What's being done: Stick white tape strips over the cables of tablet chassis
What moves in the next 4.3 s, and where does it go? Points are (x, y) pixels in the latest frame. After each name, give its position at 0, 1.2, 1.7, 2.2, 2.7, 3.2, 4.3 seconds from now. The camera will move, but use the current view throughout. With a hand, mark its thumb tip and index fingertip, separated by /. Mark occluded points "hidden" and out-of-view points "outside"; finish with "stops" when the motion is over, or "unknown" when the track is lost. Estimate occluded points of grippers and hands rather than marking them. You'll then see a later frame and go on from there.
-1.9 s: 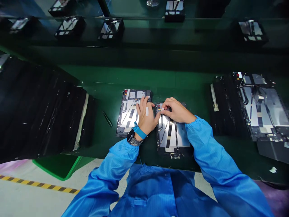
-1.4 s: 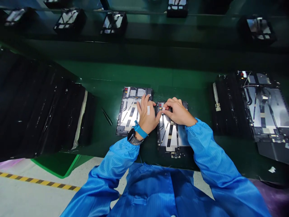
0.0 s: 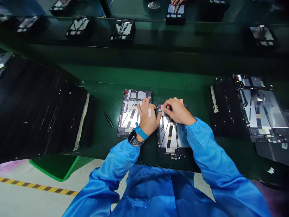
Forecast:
white tape strip: (162, 110) (162, 111) (162, 111) (162, 111) (162, 110) (162, 108) (176, 110)
left hand: (159, 113)/(157, 110) (159, 113)/(157, 110) (159, 113)/(157, 110) (159, 113)/(157, 110) (159, 113)/(157, 110) (159, 113)/(157, 110) (157, 121)/(164, 115)
right hand: (164, 110)/(163, 110) (162, 113)/(164, 112) (162, 114)/(163, 111) (163, 114)/(163, 111) (163, 112)/(163, 110) (162, 108)/(164, 107) (176, 111)/(178, 113)

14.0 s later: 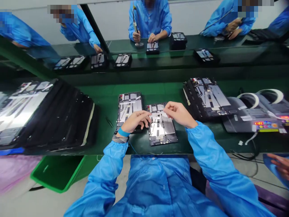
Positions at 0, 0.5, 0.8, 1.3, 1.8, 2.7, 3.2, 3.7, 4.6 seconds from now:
white tape strip: (157, 113) (154, 109) (155, 111) (155, 107) (155, 107) (155, 113) (155, 113) (155, 112) (152, 112)
left hand: (151, 113)/(152, 116) (151, 112)/(148, 117) (149, 113)/(149, 117) (149, 109)/(148, 113) (152, 109)/(149, 112) (147, 114)/(146, 114) (148, 115)/(147, 113) unknown
right hand: (160, 110)/(167, 113) (156, 105)/(163, 109) (158, 107)/(164, 110) (159, 104)/(163, 107) (158, 102)/(162, 106) (161, 112)/(163, 114) (161, 112)/(162, 114) (160, 112)/(162, 114) (155, 110)/(158, 112)

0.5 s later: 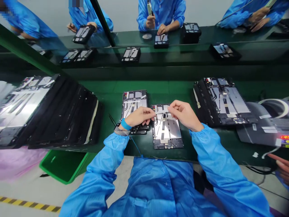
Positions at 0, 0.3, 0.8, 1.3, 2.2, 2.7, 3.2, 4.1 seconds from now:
left hand: (158, 114)/(154, 119) (155, 115)/(154, 119) (156, 110)/(154, 114) (158, 110)/(155, 113) (152, 114)/(152, 114) (153, 115)/(152, 113) unknown
right hand: (165, 108)/(171, 112) (166, 110)/(172, 113) (167, 106)/(171, 110) (166, 105)/(171, 109) (167, 114)/(169, 116) (167, 114)/(169, 116) (167, 114)/(169, 116) (162, 111)/(165, 114)

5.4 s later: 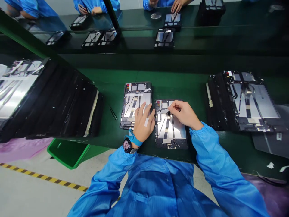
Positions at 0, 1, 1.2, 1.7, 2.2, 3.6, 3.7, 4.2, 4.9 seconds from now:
left hand: (152, 118)/(157, 110) (153, 120)/(159, 112) (153, 120)/(159, 111) (153, 119)/(158, 111) (153, 119)/(157, 111) (155, 112)/(153, 98) (155, 112)/(153, 98) (156, 113)/(153, 98) (171, 133)/(172, 119)

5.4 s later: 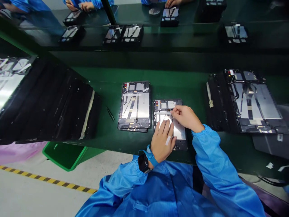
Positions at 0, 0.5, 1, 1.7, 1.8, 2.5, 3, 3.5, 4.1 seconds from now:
right hand: (172, 113)/(174, 117) (173, 118)/(172, 111) (172, 117)/(171, 109) (171, 114)/(172, 110) (172, 114)/(172, 110) (173, 112)/(174, 115) (173, 113)/(174, 116) (174, 113)/(174, 116) (172, 111)/(173, 114)

